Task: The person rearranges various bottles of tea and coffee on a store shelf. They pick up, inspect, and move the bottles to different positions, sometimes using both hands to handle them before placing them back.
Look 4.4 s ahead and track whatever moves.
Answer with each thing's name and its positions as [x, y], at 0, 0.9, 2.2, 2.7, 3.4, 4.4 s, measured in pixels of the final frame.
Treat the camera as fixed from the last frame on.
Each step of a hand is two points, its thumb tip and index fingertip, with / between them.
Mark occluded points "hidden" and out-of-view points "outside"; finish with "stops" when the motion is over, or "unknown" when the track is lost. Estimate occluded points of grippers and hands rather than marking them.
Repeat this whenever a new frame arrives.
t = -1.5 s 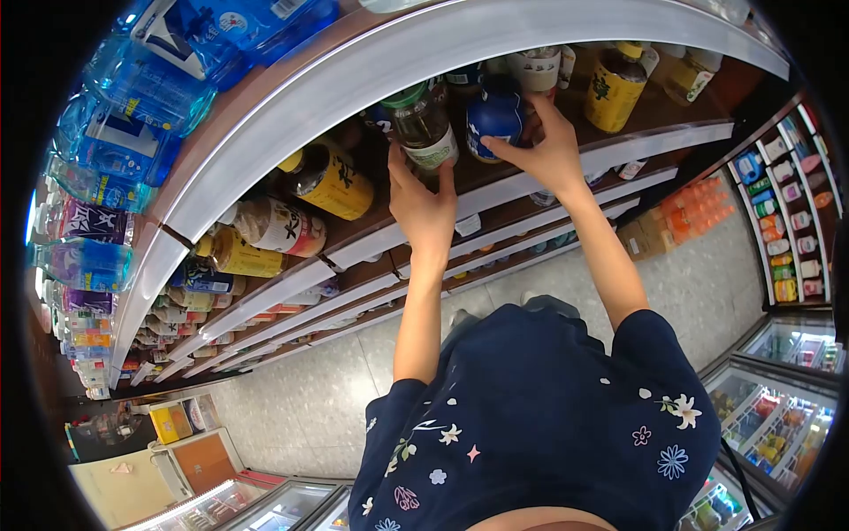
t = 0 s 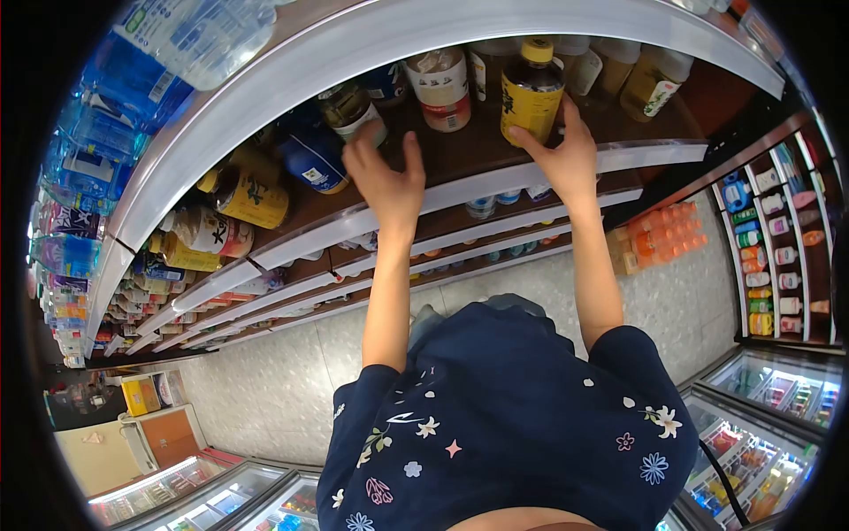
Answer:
milk tea bottle with white and red label: [439, 89] [422, 108] [430, 112] [458, 104] stops
yellow-label tea bottle with yellow cap: [532, 96] [499, 102] hidden hidden hidden hidden
pale tea bottle with wide translucent cap: [494, 66] [494, 66] [494, 66] [494, 66] [493, 64] [539, 87]
pale tea bottle with wide translucent cap: hidden [550, 69] [550, 69] [550, 69] [550, 69] [492, 68]
left hand: [411, 137]/[381, 123] [453, 149]/[390, 96] [461, 152]/[398, 116] [486, 136]/[417, 119] [550, 71]/[481, 51] [579, 122]/[519, 78]
right hand: [513, 129]/[552, 92] [500, 146]/[530, 106] [522, 185]/[526, 183] [589, 120]/[599, 110] [610, 88]/[637, 68] [554, 87]/[539, 71]

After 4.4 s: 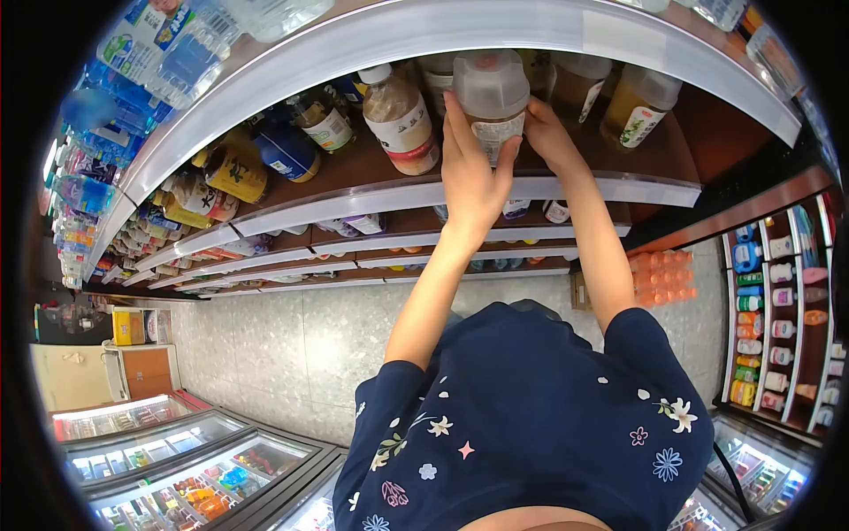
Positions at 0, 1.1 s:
pale tea bottle with wide translucent cap: [491, 104] [513, 76]
left hand: [515, 143]/[443, 95] [540, 141]/[519, 103]
right hand: [513, 105]/[503, 88] [642, 160]/[643, 152]

